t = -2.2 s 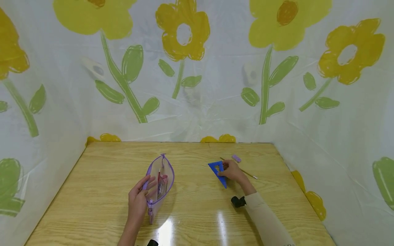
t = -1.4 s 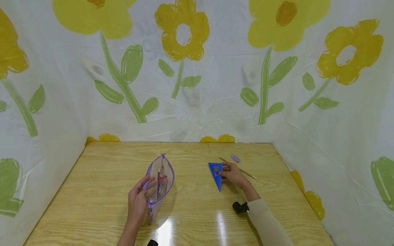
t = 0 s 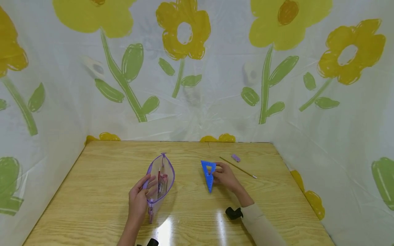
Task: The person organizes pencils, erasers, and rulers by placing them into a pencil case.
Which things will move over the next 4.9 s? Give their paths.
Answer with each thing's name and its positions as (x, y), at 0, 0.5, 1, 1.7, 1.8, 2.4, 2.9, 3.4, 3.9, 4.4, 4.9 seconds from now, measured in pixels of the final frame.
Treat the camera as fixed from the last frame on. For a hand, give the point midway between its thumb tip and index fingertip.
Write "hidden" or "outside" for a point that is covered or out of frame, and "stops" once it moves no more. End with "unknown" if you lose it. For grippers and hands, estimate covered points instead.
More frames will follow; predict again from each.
blue triangle ruler: (209, 174) (195, 174) (183, 168) (170, 167) (169, 167) (162, 184) stops
right hand: (211, 170) (198, 168) (186, 162) (172, 162) (171, 163) (168, 169) (172, 170) (186, 176) (205, 177) (219, 175) (227, 169)

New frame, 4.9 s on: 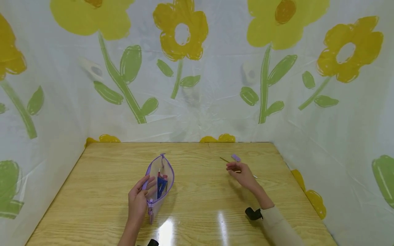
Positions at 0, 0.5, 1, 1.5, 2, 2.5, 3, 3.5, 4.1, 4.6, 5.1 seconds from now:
yellow pencil: (236, 167) (236, 167) (236, 167) (236, 168) (238, 171) (239, 176) (239, 175) (238, 176) (235, 178) (225, 178) (211, 177)
right hand: (227, 169) (233, 162) (238, 162) (238, 168) (237, 170) (237, 171) (237, 171) (236, 171) (232, 172) (223, 172) (210, 171)

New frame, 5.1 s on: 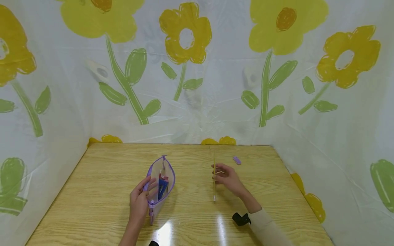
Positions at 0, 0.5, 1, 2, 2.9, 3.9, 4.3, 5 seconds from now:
yellow pencil: (214, 176) (201, 174) (192, 168) (164, 175) (159, 180) (158, 179) (159, 180) (158, 183)
right hand: (211, 173) (198, 174) (187, 169) (159, 174) (158, 170) (161, 169) (161, 168) (174, 169)

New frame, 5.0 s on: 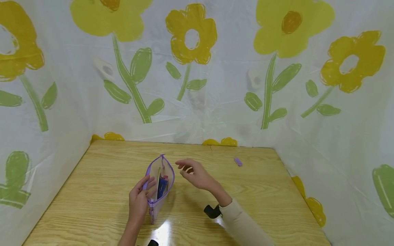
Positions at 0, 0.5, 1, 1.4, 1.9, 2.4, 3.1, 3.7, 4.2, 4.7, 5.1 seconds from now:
right hand: (176, 168) (190, 170) (204, 173) (211, 176) (220, 177) (228, 173) (239, 165) (239, 164) (237, 165) (238, 164) (238, 160)

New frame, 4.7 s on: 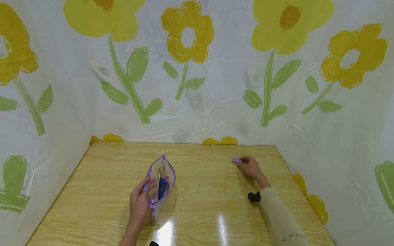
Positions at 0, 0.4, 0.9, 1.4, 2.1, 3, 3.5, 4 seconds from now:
purple eraser: (237, 161) (237, 157) (232, 159) (219, 161) (201, 162) (174, 159) (168, 163) (163, 175)
right hand: (238, 163) (238, 159) (232, 161) (219, 163) (201, 165) (174, 161) (169, 163) (176, 165)

